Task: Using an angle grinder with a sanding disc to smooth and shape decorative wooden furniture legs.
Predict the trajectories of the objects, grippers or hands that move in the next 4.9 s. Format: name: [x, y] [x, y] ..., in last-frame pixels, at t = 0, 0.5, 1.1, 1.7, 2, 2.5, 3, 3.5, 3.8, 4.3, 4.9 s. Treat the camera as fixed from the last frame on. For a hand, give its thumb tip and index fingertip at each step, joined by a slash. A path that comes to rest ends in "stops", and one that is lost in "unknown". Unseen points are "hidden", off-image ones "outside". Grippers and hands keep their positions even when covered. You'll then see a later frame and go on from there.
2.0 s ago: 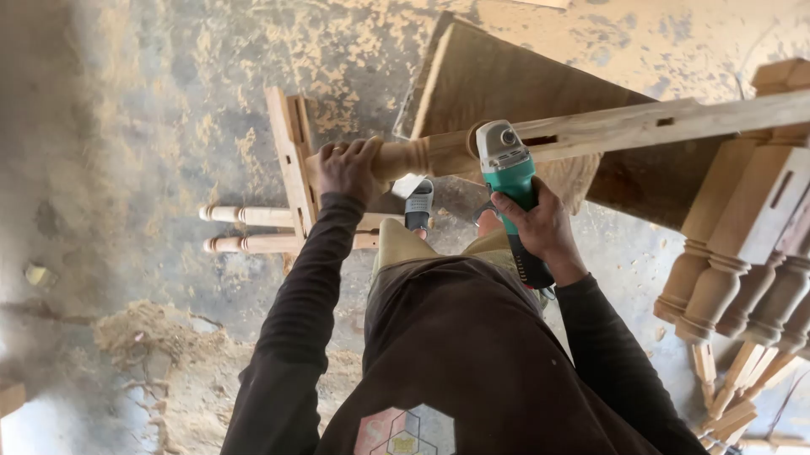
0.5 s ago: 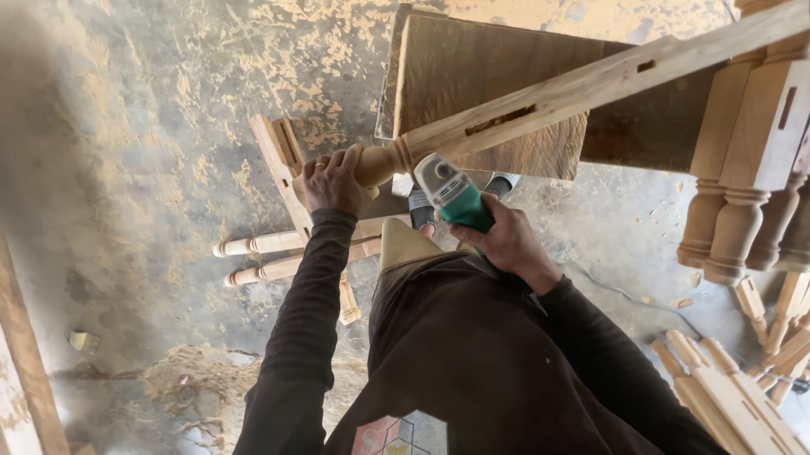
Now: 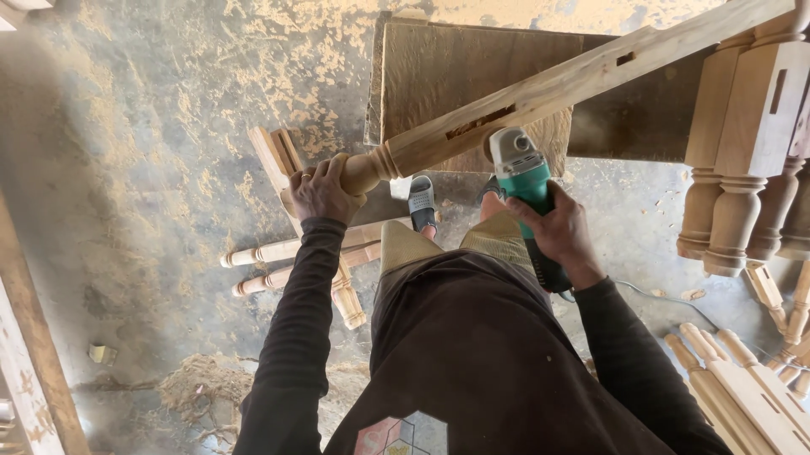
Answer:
teal and black angle grinder: [529, 196] [500, 191] [639, 157] [580, 163] [641, 144] [602, 149] [525, 170] [552, 175] [594, 176] [661, 148] [559, 175]
long turned wooden leg with mortise slots: [519, 106] [531, 106] [531, 114] [564, 107] [579, 106] stops
left hand: [358, 192]/[345, 157] [419, 199]/[398, 145] [460, 195]/[441, 144] [470, 188]/[440, 159] [496, 195]/[481, 172] [628, 156]/[612, 150] [549, 167]/[532, 159] [573, 175]/[565, 173] [614, 178]/[607, 172] [682, 154]/[662, 151] [576, 176]/[569, 175]
right hand: [509, 204]/[528, 190] [490, 209]/[503, 191] [624, 154]/[629, 154] [572, 180]/[576, 156] [628, 152]/[633, 141] [585, 158]/[597, 148] [515, 186]/[521, 164] [541, 187]/[552, 167] [586, 184]/[598, 160] [648, 149]/[660, 144] [574, 192]/[569, 154]

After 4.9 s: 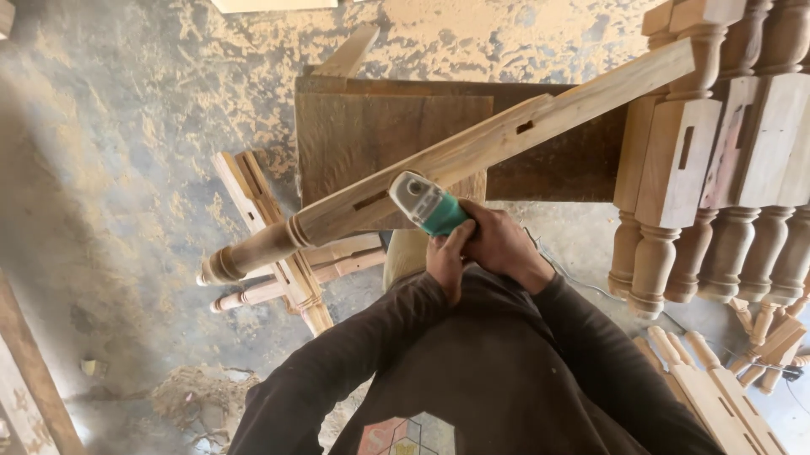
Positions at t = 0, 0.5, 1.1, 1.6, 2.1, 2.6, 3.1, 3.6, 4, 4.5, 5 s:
teal and black angle grinder: [448, 221] [562, 196] [446, 243] [417, 259] [506, 220] [648, 171] [663, 183] [599, 200] [502, 222] [444, 241] [374, 242]
long turned wooden leg with mortise slots: [437, 166] [437, 166] [437, 166] [437, 166] [437, 166] [437, 166] [425, 172] [387, 192] [374, 189] [381, 182] [372, 171]
left hand: [465, 222]/[466, 217] [581, 209]/[564, 200] [464, 253]/[462, 236] [433, 263]/[437, 252] [527, 227]/[523, 219] [624, 184]/[582, 156] [392, 195]/[383, 152] [319, 244]/[280, 199] [291, 256]/[242, 218] [264, 253]/[200, 227] [242, 277]/[179, 251]
right hand: [456, 242]/[455, 202] [544, 202]/[558, 195] [431, 258]/[446, 234] [412, 281]/[414, 240] [502, 242]/[508, 207] [637, 169]/[638, 161] [655, 176]/[645, 176] [587, 198]/[588, 193] [486, 228]/[504, 212] [428, 255]/[449, 239] [355, 270]/[374, 221]

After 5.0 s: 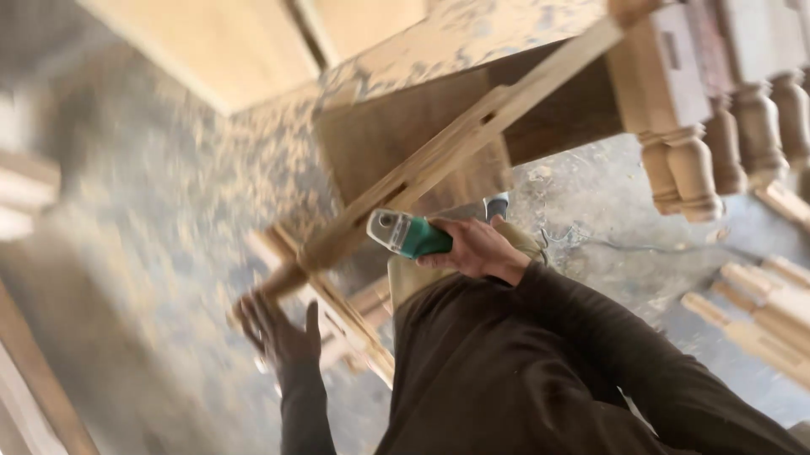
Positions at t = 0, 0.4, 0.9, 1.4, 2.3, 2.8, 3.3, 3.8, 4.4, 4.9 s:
teal and black angle grinder: [429, 239] [578, 195] [727, 273] [715, 159] [754, 323] [769, 281] [747, 266] [621, 266] [577, 243] [583, 233]
long turned wooden leg with mortise slots: [415, 176] [462, 161] [482, 130] [278, 251] [441, 280] [539, 220] [530, 213] [507, 189] stops
left hand: [315, 302]/[259, 289] [388, 229]/[336, 195] [521, 108]/[492, 66] [185, 342]/[89, 330] [412, 261]/[386, 225] [510, 205]/[473, 179] [528, 220]/[501, 189] [512, 200]/[495, 171] [502, 205]/[499, 176] [499, 199]/[502, 171]
right hand: [419, 266]/[423, 222] [565, 210]/[577, 196] [716, 275]/[712, 263] [710, 167]/[693, 181] [753, 335]/[738, 308] [775, 293]/[748, 270] [766, 280]/[711, 244] [607, 268]/[606, 252] [561, 246]/[571, 229] [563, 237]/[577, 222]

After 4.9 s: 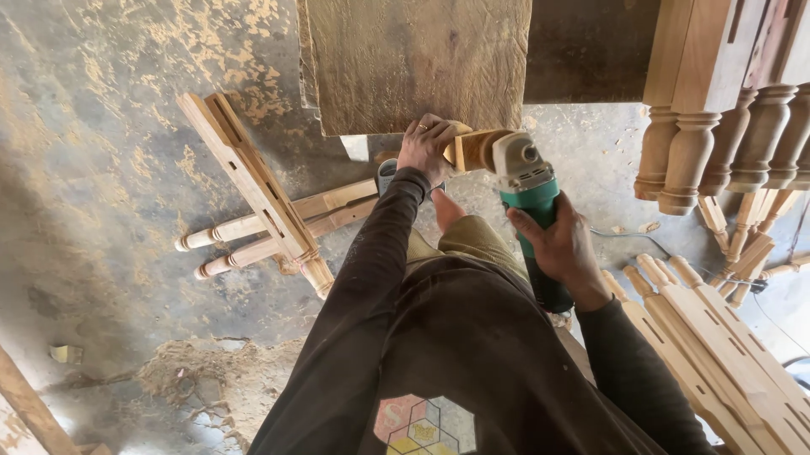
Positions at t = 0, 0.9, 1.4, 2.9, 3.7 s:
teal and black angle grinder: [533, 212] [516, 202] [521, 197] [514, 225] [535, 221]
right hand: [512, 213]/[529, 199] [492, 203]/[513, 187] [496, 198]/[516, 185] [492, 231]/[513, 212] [515, 222]/[534, 208]

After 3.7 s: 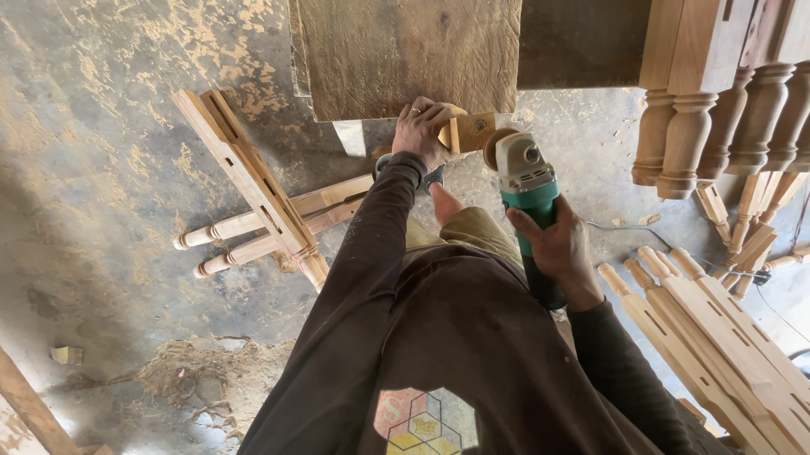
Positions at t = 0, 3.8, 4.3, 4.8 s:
teal and black angle grinder: [532, 210] [469, 311] [450, 340] [449, 340]
long turned wooden leg with mortise slots: [461, 131] [407, 217] [409, 228] [403, 231]
left hand: [458, 147]/[457, 114] [392, 230]/[403, 211] [394, 248]/[406, 214] [392, 242]/[406, 212]
right hand: [512, 211]/[530, 197] [442, 343]/[464, 315] [427, 352]/[457, 322] [423, 349]/[454, 320]

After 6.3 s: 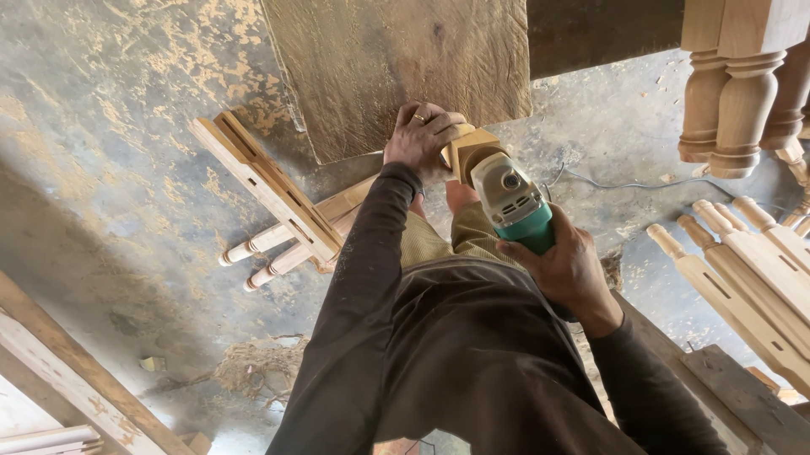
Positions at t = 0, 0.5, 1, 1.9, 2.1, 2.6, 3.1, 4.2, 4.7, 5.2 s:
teal and black angle grinder: [528, 233] [520, 221] [526, 227] [537, 244] [536, 244] [542, 244] [537, 233] [513, 219] [527, 225] [535, 229]
right hand: [501, 245]/[528, 212] [494, 235]/[522, 201] [499, 239]/[528, 204] [510, 254]/[541, 221] [509, 255]/[538, 225] [515, 256]/[543, 224] [509, 241]/[540, 216] [485, 232]/[514, 201] [497, 235]/[526, 210] [505, 240]/[533, 215]

